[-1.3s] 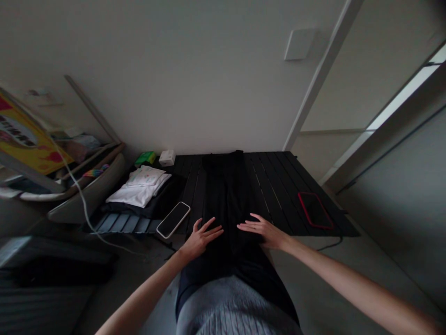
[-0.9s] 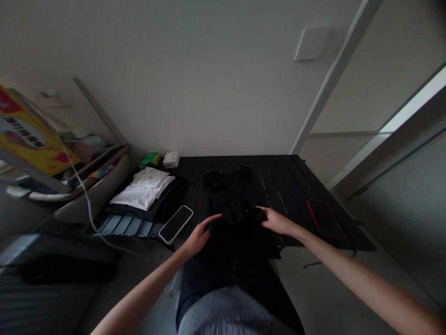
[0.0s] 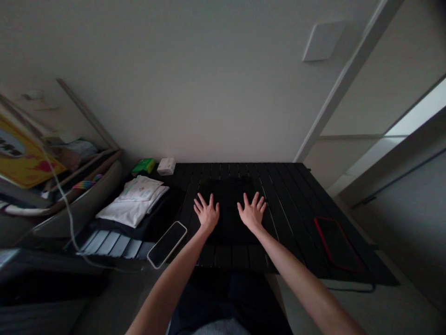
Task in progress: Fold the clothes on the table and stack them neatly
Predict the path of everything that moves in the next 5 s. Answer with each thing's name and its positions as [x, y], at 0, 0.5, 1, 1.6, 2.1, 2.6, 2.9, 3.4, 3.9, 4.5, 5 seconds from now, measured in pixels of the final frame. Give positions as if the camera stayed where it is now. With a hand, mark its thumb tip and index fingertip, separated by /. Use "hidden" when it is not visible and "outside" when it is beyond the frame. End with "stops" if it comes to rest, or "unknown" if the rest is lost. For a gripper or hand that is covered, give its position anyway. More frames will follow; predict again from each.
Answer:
black pants: [228, 208] [231, 213] [284, 186] [302, 188] stops
patterned white baby shirt: [141, 190] [141, 190] [141, 190] [141, 190] [141, 190] [142, 192] [221, 210] [228, 205] [238, 224] [232, 230] [240, 232]
left hand: [218, 205]/[211, 195] [216, 212]/[216, 204] [268, 183]/[270, 170] [235, 202]/[236, 194] [161, 198]/[160, 190] [157, 198]/[159, 197] [204, 191]/[205, 193] [226, 195]/[227, 193] [207, 197]/[208, 194] [226, 201]/[227, 206] [234, 222]/[234, 217]
right hand: [239, 205]/[245, 195] [248, 212]/[245, 201] [299, 180]/[298, 162] [288, 197]/[292, 190] [253, 203]/[254, 193] [252, 207]/[252, 198] [233, 214]/[235, 196] [234, 208]/[232, 208] [240, 194]/[246, 204] [235, 212]/[230, 209] [244, 207]/[245, 211]

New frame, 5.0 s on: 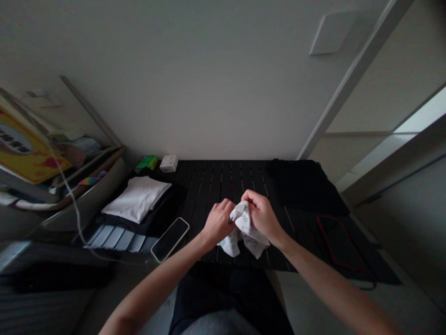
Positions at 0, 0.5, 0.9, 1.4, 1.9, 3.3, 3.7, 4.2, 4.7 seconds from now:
patterned white baby shirt: [242, 229] [237, 222] [237, 231] [237, 217] [235, 217] [228, 198] [227, 192] [226, 197] [228, 206]
left hand: [235, 219]/[236, 214] [204, 203]/[207, 199] [232, 208]/[231, 199] [209, 207]/[210, 209] [202, 210]/[201, 212] [218, 187]/[212, 179] [216, 206]/[221, 200] [219, 218]/[225, 211] [209, 222]/[212, 224]
right hand: [246, 205]/[246, 209] [256, 203]/[252, 203] [236, 210]/[226, 199] [260, 191]/[253, 186] [273, 189]/[268, 187] [243, 186]/[248, 178] [230, 211]/[223, 202] [229, 217]/[224, 209] [270, 214]/[265, 214]

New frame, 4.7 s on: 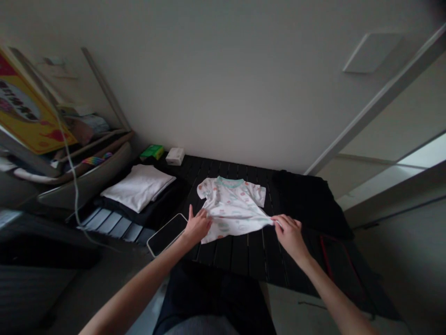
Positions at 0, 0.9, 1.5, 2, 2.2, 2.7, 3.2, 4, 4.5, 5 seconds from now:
patterned white baby shirt: [233, 208] [233, 218] [239, 216] [245, 216] [243, 217] [235, 224] [227, 223] [225, 223] [223, 223] [219, 238]
left hand: [211, 222]/[213, 224] [205, 200]/[203, 192] [213, 190]/[210, 182] [235, 205]/[233, 193] [234, 210]/[233, 197] [227, 213]/[227, 200] [212, 203]/[211, 192] [213, 205]/[213, 195] [215, 252]/[222, 233] [199, 274]/[212, 273]
right hand: [276, 224]/[270, 223] [207, 275]/[201, 244] [207, 273]/[211, 235] [222, 265]/[228, 236] [215, 271]/[219, 242] [248, 214]/[257, 204] [219, 201]/[229, 189] [247, 234]/[246, 237] [223, 267]/[223, 252] [238, 277]/[225, 272]

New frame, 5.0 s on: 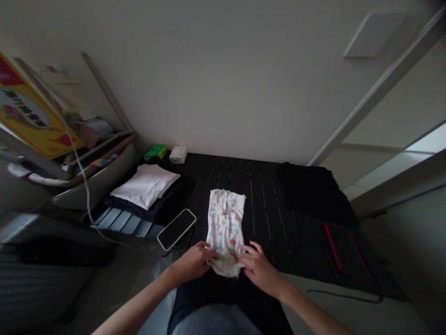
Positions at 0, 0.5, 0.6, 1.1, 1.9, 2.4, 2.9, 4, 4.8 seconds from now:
patterned white baby shirt: [226, 231] [224, 210] [226, 211] [228, 208] [314, 189] [310, 197] stops
plain white T-shirt: [146, 185] [146, 185] [146, 185] [146, 185] [146, 185] [146, 185] [146, 185] [229, 221] [226, 220]
left hand: [208, 265]/[220, 263] [216, 203]/[215, 188] [219, 211]/[219, 198] [223, 215]/[226, 206] [304, 211]/[308, 188] [225, 206]/[231, 197] unknown
right hand: [246, 266]/[233, 262] [233, 209]/[238, 194] [229, 216]/[234, 203] [231, 216]/[234, 206] [311, 189]/[324, 180] [283, 201]/[288, 193] [263, 209]/[266, 200] [261, 209]/[261, 205] [251, 230]/[249, 213]

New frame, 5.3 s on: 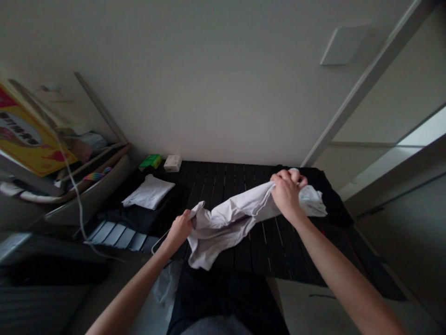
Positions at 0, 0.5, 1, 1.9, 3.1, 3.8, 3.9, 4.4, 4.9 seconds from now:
plain white T-shirt: [230, 221] [232, 215] [240, 224] [242, 231] [226, 226] [230, 217] stops
left hand: [187, 220]/[192, 213] [216, 221]/[215, 210] [231, 260]/[231, 262] [229, 222]/[232, 213] [196, 184]/[196, 182] [209, 182]/[205, 176] [203, 181]/[199, 174] [213, 184]/[209, 177] [215, 227]/[219, 224]
right hand: [277, 184]/[269, 184] [239, 199]/[240, 187] [234, 204]/[233, 200] [246, 209]/[242, 203] [248, 196]/[253, 187] [246, 189]/[251, 180] [246, 188]/[251, 179] [249, 187]/[254, 178] [255, 195]/[257, 187]

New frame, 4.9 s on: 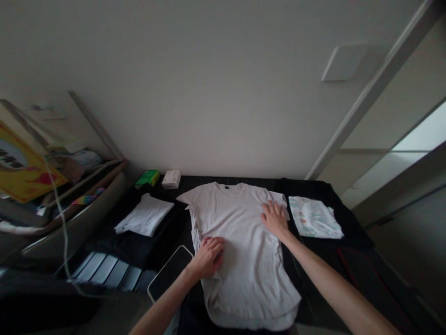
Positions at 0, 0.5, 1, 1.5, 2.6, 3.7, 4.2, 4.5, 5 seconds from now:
left hand: [222, 258]/[226, 252] [202, 292]/[200, 292] [187, 232]/[189, 225] [193, 215]/[195, 209] [215, 210]/[216, 210] [229, 209]/[229, 199] [225, 207]/[226, 196] [230, 217]/[238, 206] [225, 209]/[221, 198]
right hand: [264, 215]/[264, 205] [292, 279]/[272, 261] [245, 293]/[233, 272] outside/[188, 290] [211, 322]/[203, 281] [272, 220]/[280, 214] [227, 215]/[230, 207] [229, 221]/[228, 217] [256, 258]/[251, 242]

